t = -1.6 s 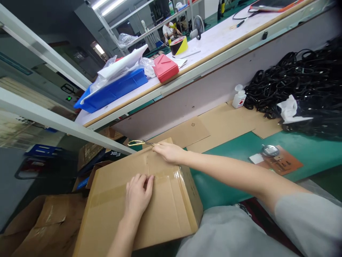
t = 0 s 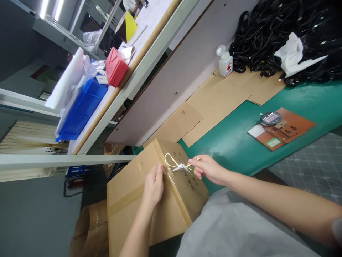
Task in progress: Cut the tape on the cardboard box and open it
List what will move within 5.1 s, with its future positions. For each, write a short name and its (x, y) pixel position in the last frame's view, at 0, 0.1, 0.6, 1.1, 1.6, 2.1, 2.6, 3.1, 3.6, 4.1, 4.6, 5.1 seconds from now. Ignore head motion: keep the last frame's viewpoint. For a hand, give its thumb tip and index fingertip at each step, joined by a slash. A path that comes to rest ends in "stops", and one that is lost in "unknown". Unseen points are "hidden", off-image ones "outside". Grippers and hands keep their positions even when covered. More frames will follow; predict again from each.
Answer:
gold-handled scissors: (181, 166) (180, 167) (183, 179) (195, 200) (218, 183) (181, 230) outside outside (98, 240) (109, 214) (107, 217) (111, 217)
taped cardboard box: (152, 198) (153, 199) (152, 198) (153, 192) (152, 193) (152, 208) (152, 208) (152, 208) (147, 202) (145, 208) stops
left hand: (161, 165)/(164, 176) (161, 165)/(164, 176) (160, 165)/(164, 176) (160, 164)/(164, 175) (155, 174)/(154, 190) outside/(163, 249) outside outside (96, 247)/(106, 238) (106, 219)/(110, 218) (105, 222)/(109, 219) (108, 223)/(111, 223)
right hand: (188, 159)/(192, 165) (187, 160)/(191, 166) (189, 171)/(196, 177) (202, 194)/(208, 200) (230, 184)/(229, 188) (196, 254)/(196, 238) outside (110, 255)/(122, 244) (120, 218)/(131, 211) (116, 212)/(125, 218) stops

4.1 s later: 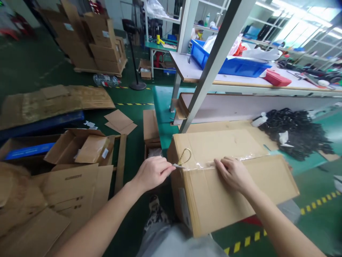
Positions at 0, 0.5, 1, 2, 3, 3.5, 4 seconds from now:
gold-handled scissors: (179, 163) (179, 166) (175, 169) (173, 172) (179, 198) (162, 212) outside
taped cardboard box: (227, 175) (223, 178) (222, 178) (223, 178) (222, 175) (217, 174) (241, 210)
left hand: (174, 168)/(170, 171) (174, 170)/(167, 172) (169, 176)/(161, 181) (168, 176)/(160, 177) (181, 205)/(175, 214) (167, 219)/(166, 227) outside
right hand: (215, 161)/(225, 172) (215, 160)/(225, 172) (215, 161)/(225, 173) (217, 161)/(227, 173) (222, 160)/(233, 173) (294, 212)/(288, 226) outside

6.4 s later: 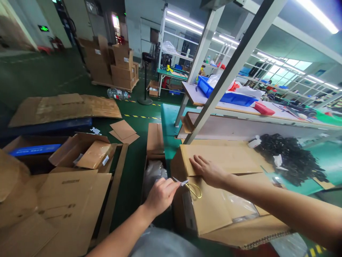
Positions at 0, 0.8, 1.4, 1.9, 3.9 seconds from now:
gold-handled scissors: (186, 184) (185, 180) (187, 182) (183, 176) outside
taped cardboard box: (230, 193) (231, 194) (232, 197) (230, 194) (205, 183)
left hand: (176, 186)/(181, 184) (175, 180)/(181, 178) (180, 184)/(184, 182) (173, 176)/(178, 174) outside
right hand: (205, 172)/(191, 159) (206, 172)/(192, 159) (206, 172)/(192, 160) (207, 172)/(192, 160) outside

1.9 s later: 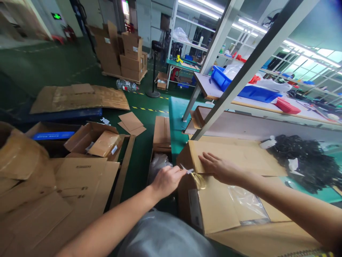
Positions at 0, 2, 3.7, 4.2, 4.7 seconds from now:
gold-handled scissors: (191, 173) outside (295, 175) (282, 169) (283, 168)
taped cardboard box: (238, 194) (211, 180) (211, 180) (211, 180) (215, 180)
left hand: (180, 172)/(185, 170) outside unknown
right hand: (216, 170)/(201, 156) outside (300, 167)/(291, 173) (287, 162)/(276, 166) (287, 160)/(277, 165)

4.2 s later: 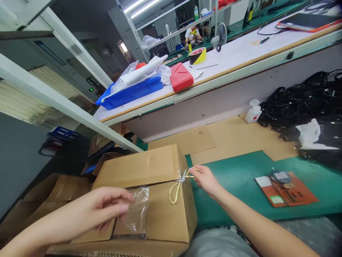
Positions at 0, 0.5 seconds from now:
taped cardboard box: (136, 200) (143, 196)
left hand: (133, 196)/(135, 194) (150, 181)/(149, 177)

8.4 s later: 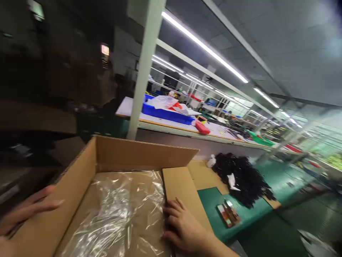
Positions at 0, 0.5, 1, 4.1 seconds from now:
taped cardboard box: (123, 200) (136, 218) (134, 220) (148, 219)
clear plastic liner: (120, 214) (120, 214) (120, 214) (152, 214)
right hand: (164, 240)/(165, 227) (216, 203)/(209, 191) (211, 205)/(209, 187) (199, 166)/(197, 164)

